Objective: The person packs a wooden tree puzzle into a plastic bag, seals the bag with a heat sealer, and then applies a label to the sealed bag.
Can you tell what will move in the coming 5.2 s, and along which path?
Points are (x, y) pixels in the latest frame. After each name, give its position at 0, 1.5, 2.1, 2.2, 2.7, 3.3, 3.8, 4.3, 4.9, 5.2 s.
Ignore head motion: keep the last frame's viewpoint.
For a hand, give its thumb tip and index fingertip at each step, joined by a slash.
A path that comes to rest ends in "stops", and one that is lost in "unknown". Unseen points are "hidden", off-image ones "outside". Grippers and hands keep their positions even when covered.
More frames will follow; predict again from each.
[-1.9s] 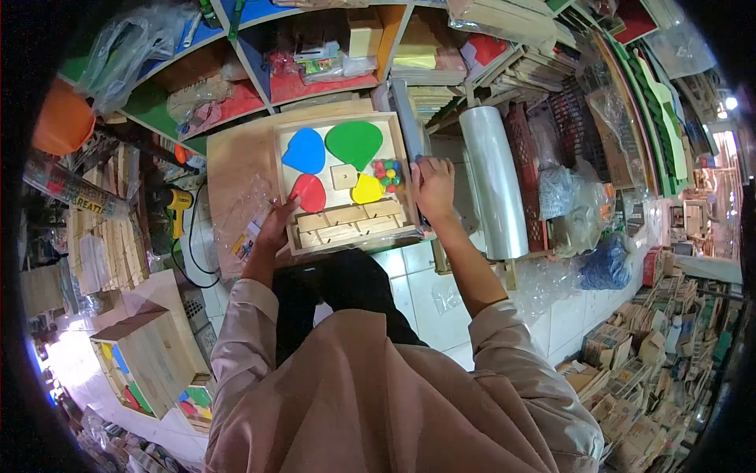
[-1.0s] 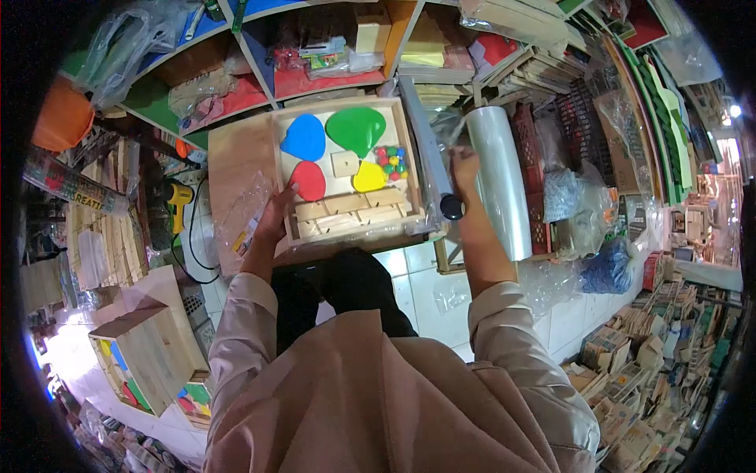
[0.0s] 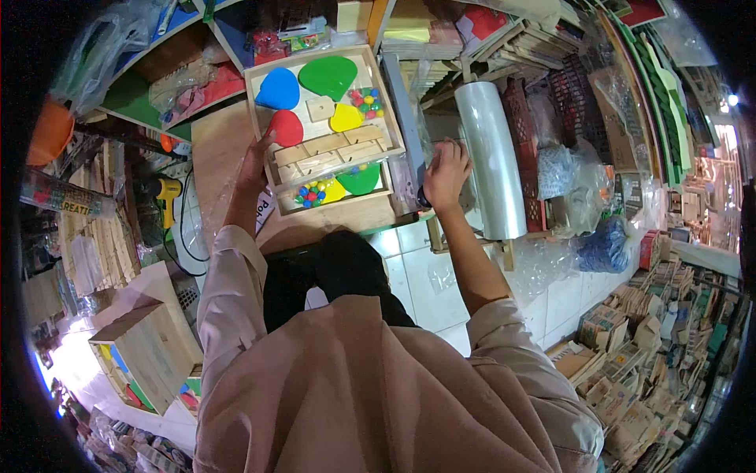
plastic-wrapped wooden puzzle tray: (323, 116) (227, 419) (221, 434) (210, 426) (200, 404) (200, 395) (197, 410) stops
open wooden puzzle tray: (123, 376) (123, 376) (123, 376) (123, 376) (123, 376) (123, 376) (123, 374) (119, 391) (197, 377) (293, 362)
stack of red wooden leaves: (132, 397) (132, 397) (132, 397) (132, 397) (132, 397) (132, 397) (132, 397) (128, 412) (214, 407) (312, 405)
stack of yellow wooden leaves: (105, 352) (105, 352) (105, 352) (105, 352) (105, 352) (105, 352) (105, 352) (103, 362) (154, 342) (243, 332)
stack of green wooden leaves: (141, 395) (141, 395) (141, 395) (141, 395) (141, 395) (141, 395) (141, 395) (134, 407) (233, 435) (336, 424)
stack of blue wooden leaves: (118, 358) (118, 358) (118, 358) (118, 358) (118, 358) (118, 358) (118, 358) (113, 362) (187, 370) (290, 357)
left hand: (272, 133)/(279, 125) (270, 472)/(263, 456) (243, 461)/(241, 454) (230, 454)/(229, 447) (211, 435)/(212, 428) (209, 423)/(215, 429) (148, 403)/(155, 402) (141, 418)/(144, 417) (252, 435)/(239, 407) (240, 445)/(219, 407)
right hand: (436, 156)/(439, 148) (270, 450)/(250, 433) (236, 402)/(219, 362) (239, 373)/(229, 325) (356, 296)/(373, 236) (400, 291)/(414, 259) (368, 321)/(370, 315) (290, 339)/(291, 310) (254, 408)/(240, 370) (369, 386)/(356, 336)

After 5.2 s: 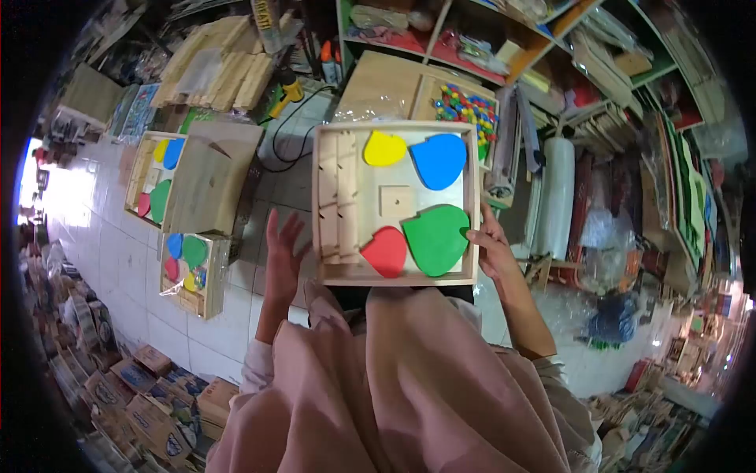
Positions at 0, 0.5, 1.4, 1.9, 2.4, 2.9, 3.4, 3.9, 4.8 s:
open wooden puzzle tray: (396, 203) (416, 224) (403, 224) stops
stack of red wooden leaves: (385, 252) (412, 265) (407, 268) (352, 209) (418, 219) (436, 212) (435, 222) (430, 222) (403, 210)
stack of yellow wooden leaves: (384, 148) (410, 178) (385, 185) (443, 260) (440, 265) stops
stack of green wooden leaves: (436, 239) (446, 257) stops
stack of blue wooden leaves: (438, 160) (444, 183) stops
left hand: (274, 246)/(277, 210) (408, 275)/(404, 248) (401, 274)/(400, 245) (366, 210)/(373, 182) (421, 204)/(428, 219) (434, 204)/(439, 189) (437, 222)/(439, 191) (431, 238)/(437, 194) (395, 183)/(424, 177)
right hand: (468, 233)/(472, 195) (478, 245)/(482, 212) (397, 184)/(399, 172) (452, 263)/(449, 244) (424, 251)/(417, 185) (432, 248)/(435, 175) (425, 251)/(462, 167) (420, 258)/(454, 176) (393, 255)/(406, 197)

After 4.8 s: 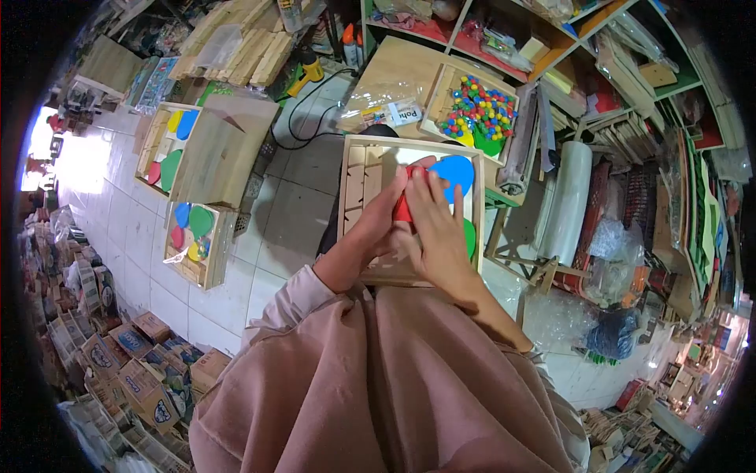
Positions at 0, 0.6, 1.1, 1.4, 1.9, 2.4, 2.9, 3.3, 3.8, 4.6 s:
stack of red wooden leaves: (408, 196) (416, 201) (414, 202) (417, 207) (419, 206) (410, 209) (407, 213) (409, 207) (396, 175) (397, 195)
left hand: (401, 168)/(432, 165) (427, 222)/(431, 187) (427, 231)/(431, 192) (430, 237)/(433, 204) (433, 235)/(432, 208) (430, 230)/(432, 214) (426, 219)/(432, 204) (422, 234)/(430, 204) (385, 202)/(381, 167) (396, 200)/(402, 178)
right hand: (394, 241)/(411, 183) (422, 235)/(430, 171) (432, 227)/(432, 180) (430, 207)/(436, 189) (417, 244)/(425, 176) (411, 244)/(410, 181) (408, 243)/(410, 184) (409, 243)/(412, 185) (397, 204)/(404, 149) (399, 216)/(403, 169)

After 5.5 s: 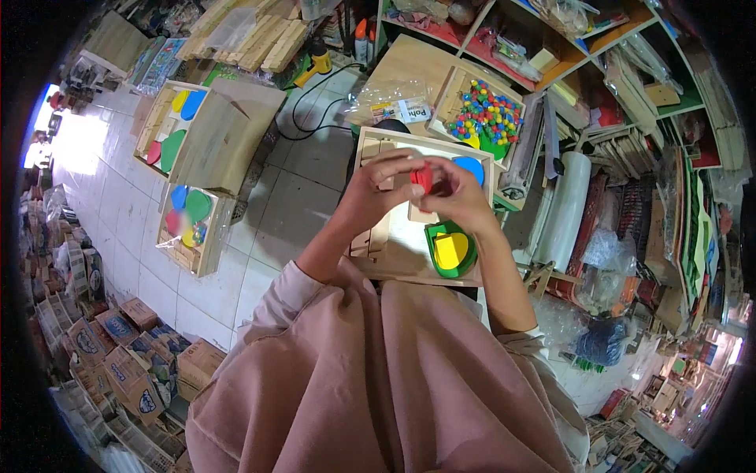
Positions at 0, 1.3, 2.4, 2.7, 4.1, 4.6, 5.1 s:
stack of red wooden leaves: (422, 179) (414, 161) stops
stack of yellow wooden leaves: (450, 250) (450, 250) (437, 246) (438, 239) (425, 247) (403, 256) (407, 254)
left hand: (416, 190)/(420, 162) (373, 187)/(355, 155) (422, 231)/(432, 238) (432, 236)/(442, 223) (426, 242)/(440, 217) (389, 206)/(380, 158) (415, 226)/(423, 194)
right hand: (417, 201)/(422, 163) (419, 178)/(441, 149) (430, 272)/(441, 221) (426, 266)/(442, 210) (428, 265)/(428, 221) (410, 251)/(410, 237) (441, 268)/(454, 219)

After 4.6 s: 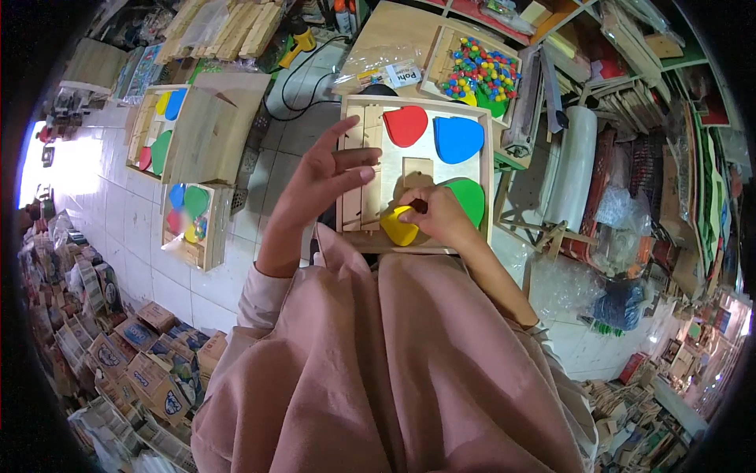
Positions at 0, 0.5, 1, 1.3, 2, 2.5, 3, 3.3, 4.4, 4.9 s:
open wooden puzzle tray: (415, 173) (421, 175) (422, 173) (424, 171) (416, 161) (416, 158) (417, 153) (418, 152) (414, 173) (415, 174)
stack of yellow wooden leaves: (399, 225) (403, 222) (403, 222) (403, 222) (399, 219) (399, 202) (401, 192) (401, 192) (402, 211) (400, 205)
stack of blue wooden leaves: (458, 138) (458, 138) (458, 138) (455, 137) (445, 128) stops
small bunch of colorful beads: hidden hidden hidden hidden hidden hidden (479, 95) (488, 88) (426, 225) (425, 229)
left hand: (371, 172)/(359, 122) (408, 191)/(412, 155) (387, 174)/(390, 144) (363, 158)/(361, 130) (346, 158)/(346, 131) (364, 173)/(337, 128) (373, 179)/(342, 129) (377, 177)/(346, 126) (400, 240)/(422, 204) (410, 243)/(421, 221)
right hand: (407, 219)/(405, 203) (442, 234)/(451, 180) (455, 209)/(460, 160) (473, 155)/(455, 130) (412, 225)/(400, 219) (420, 212)/(405, 201) (467, 92)/(474, 98) (484, 83)/(486, 85) (461, 228)/(456, 191) (456, 221)/(461, 167)

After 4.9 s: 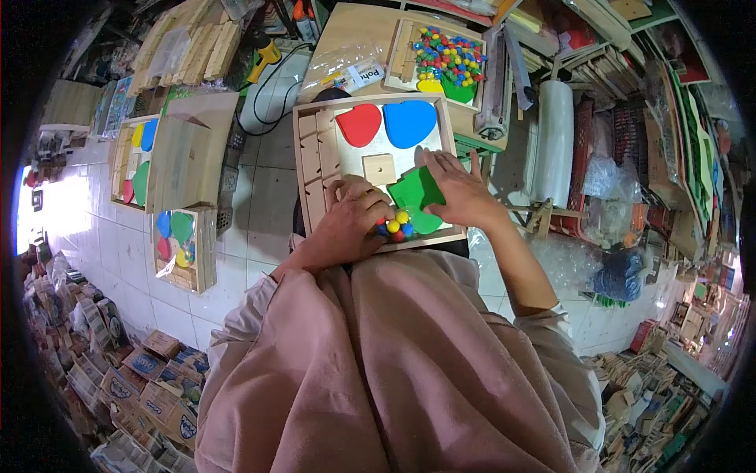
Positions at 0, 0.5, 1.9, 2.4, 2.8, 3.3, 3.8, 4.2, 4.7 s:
stack of green wooden leaves: (418, 199) (428, 190) (423, 178) (425, 176) (425, 176) (435, 183) (416, 184) (409, 189) (405, 187)
left hand: (383, 242)/(390, 218) (381, 240)/(393, 218) (391, 231)/(399, 204) (318, 197)/(296, 174) (320, 193)/(308, 171) (322, 190)/(316, 167) (327, 178)/(324, 160) (325, 178)/(320, 159) (300, 127)/(290, 103)
right hand: (428, 213)/(426, 157) (432, 174)/(416, 161) (433, 207)/(423, 174) (403, 223)/(400, 204) (411, 228)/(400, 215) (449, 192)/(448, 178) (563, 173)/(573, 176) (575, 173)/(583, 184) (562, 178)/(565, 183)

